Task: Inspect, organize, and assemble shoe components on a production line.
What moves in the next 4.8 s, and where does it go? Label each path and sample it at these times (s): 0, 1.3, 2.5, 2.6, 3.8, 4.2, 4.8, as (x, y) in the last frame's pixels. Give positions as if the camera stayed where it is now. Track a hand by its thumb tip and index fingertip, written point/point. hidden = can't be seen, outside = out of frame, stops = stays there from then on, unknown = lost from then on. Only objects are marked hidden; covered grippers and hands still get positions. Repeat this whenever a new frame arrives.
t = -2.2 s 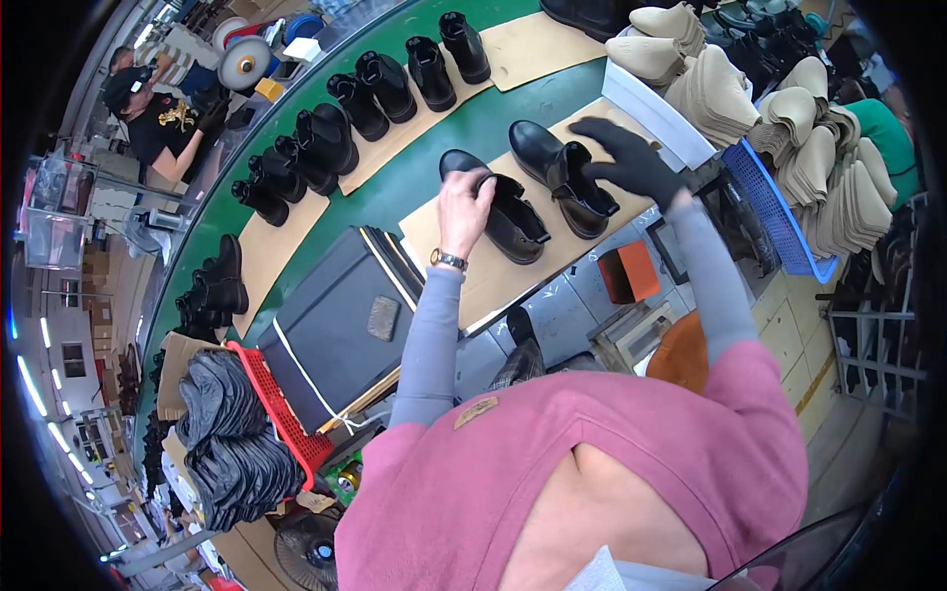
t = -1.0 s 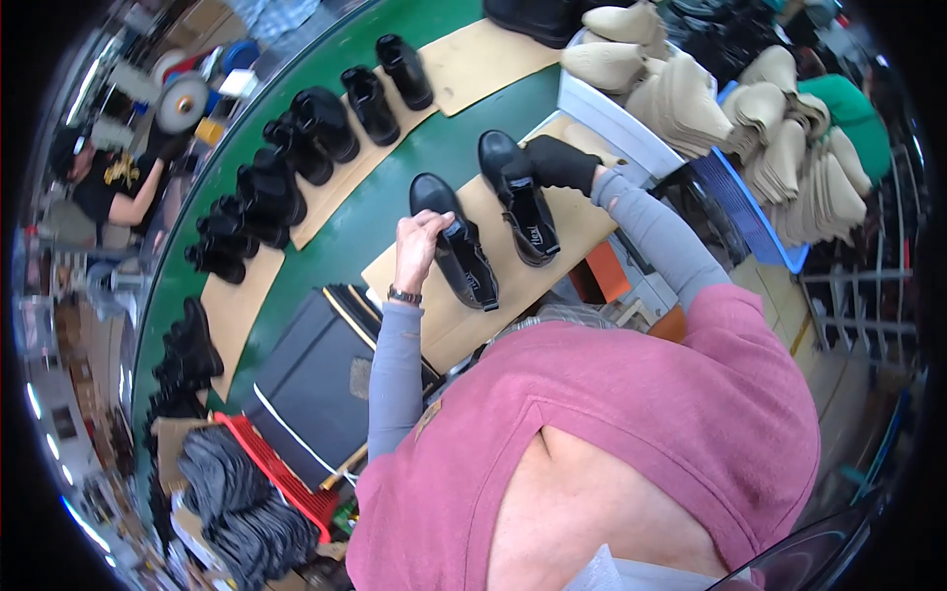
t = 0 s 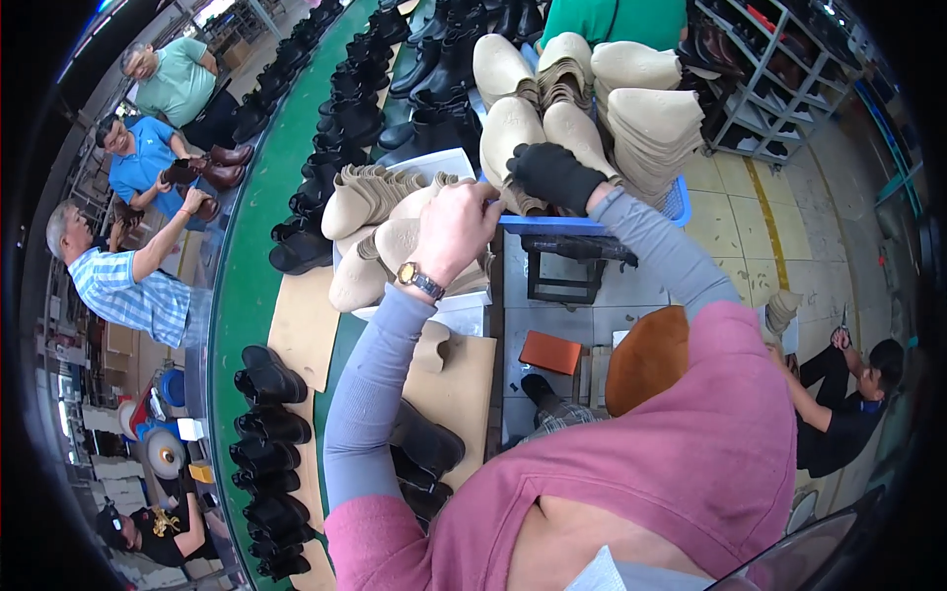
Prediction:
beige molded shoe insert: (512, 145) outside outside outside outside outside outside
dark gray wrapping paper sheet: hidden outside (415, 590) (410, 588) (321, 540) (310, 525) (326, 547)
left hand: (494, 207)/(487, 203) outside outside outside outside outside (301, 581)/(283, 568)
right hand: (516, 177)/(516, 173) (430, 586)/outside outside outside outside (354, 589)/(348, 585) (344, 589)/(300, 573)

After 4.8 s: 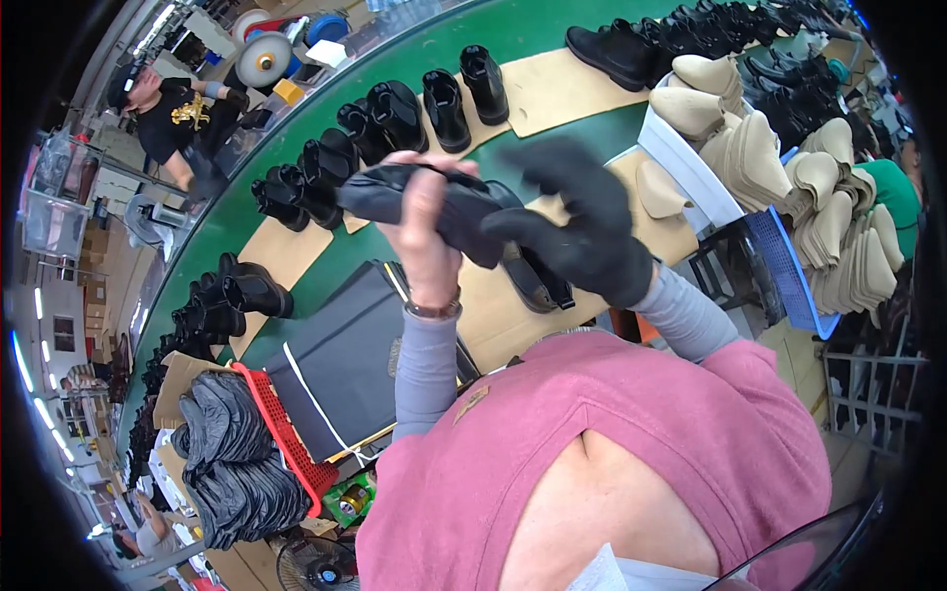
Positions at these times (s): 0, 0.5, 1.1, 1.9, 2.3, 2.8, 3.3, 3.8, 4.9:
black leather ankle boot: (530, 269) (523, 265) (496, 261) (495, 268) (490, 265) (455, 296) (444, 250) (465, 258) (503, 251)
beige molded shoe insert: (414, 199) (549, 224) (551, 255) hidden hidden hidden hidden hidden hidden
dark gray wrapping paper sheet: (436, 207) (559, 226) (554, 255) hidden hidden hidden hidden hidden hidden
left hand: (446, 181)/(424, 151) (531, 227)/(528, 215) (521, 253)/(518, 251) (535, 272)/(531, 261) (518, 280)/(506, 262) (350, 511)/(235, 337) (292, 299)/(308, 163) (343, 236)/(388, 143) (496, 173)/(487, 164)
right hand: (493, 245)/(498, 165) (586, 266)/(591, 224) (581, 296)/(574, 252) (547, 265)/(539, 253) (532, 286)/(528, 276) (536, 262)/(521, 247) (538, 272)/(523, 249) (542, 320)/(513, 277) (837, 265)/(833, 254)

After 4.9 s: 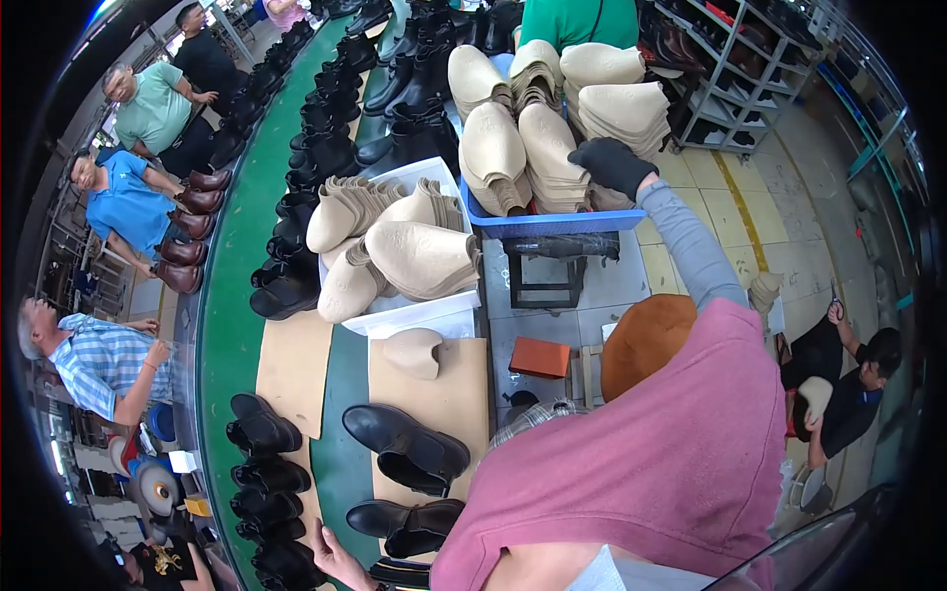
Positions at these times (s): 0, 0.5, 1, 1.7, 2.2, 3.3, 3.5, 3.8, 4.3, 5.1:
beige molded shoe insert: (550, 143) (551, 137) outside outside outside outside outside outside outside outside
dark gray wrapping paper sheet: outside outside outside outside outside outside outside outside outside (309, 588)
left hand: (325, 527)/(318, 518) (328, 520)/(319, 511) outside outside outside outside outside outside outside outside
right hand: (592, 163)/(577, 161) (583, 153)/(575, 141) (396, 576)/outside outside outside outside outside outside outside outside

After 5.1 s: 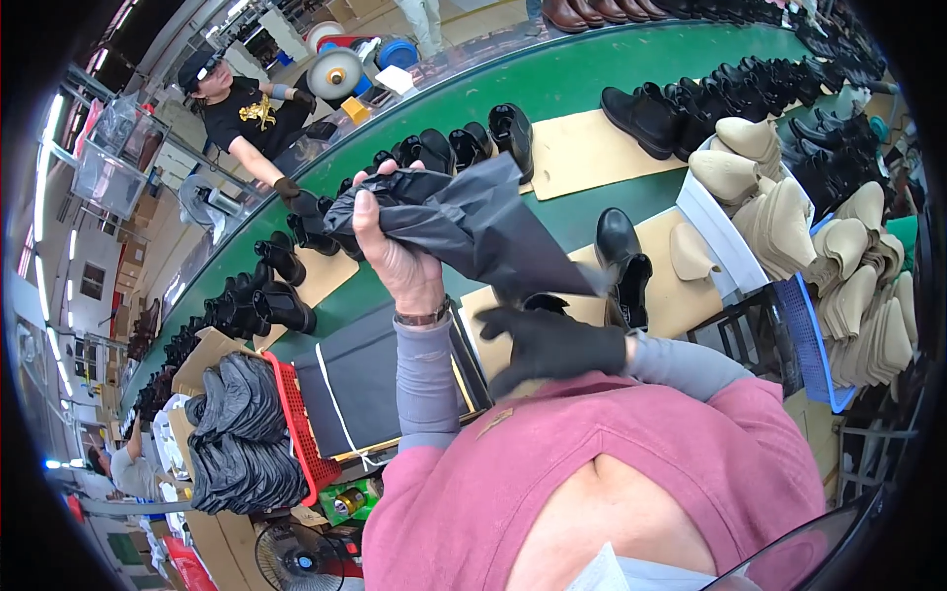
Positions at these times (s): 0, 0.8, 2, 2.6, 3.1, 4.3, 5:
black leather ankle boot: (545, 307) (545, 307) (545, 307) (545, 307) (545, 307) (545, 307) (564, 294)
black leather ankle boot: (623, 267) (623, 267) (628, 271) (621, 264) (539, 271) (610, 206) (596, 260)
beige molded shoe insert: (400, 210) (511, 225) (685, 272) hidden hidden hidden hidden
dark gray wrapping paper sheet: (459, 225) (525, 252) (691, 267) hidden hidden hidden hidden
left hand: (359, 199)/(369, 172) (518, 266)/(518, 132) (617, 290)/(635, 295) (633, 278)/(641, 247) (479, 360)/(463, 158) (521, 232)/(488, 176) (573, 293)/(565, 268)
right hand: (497, 367)/(487, 337) (573, 252)/(538, 243) (693, 255)/(694, 262) (629, 300)/(623, 274) (597, 300)/(594, 260) (628, 269)/(617, 233) (596, 363)/(602, 328)

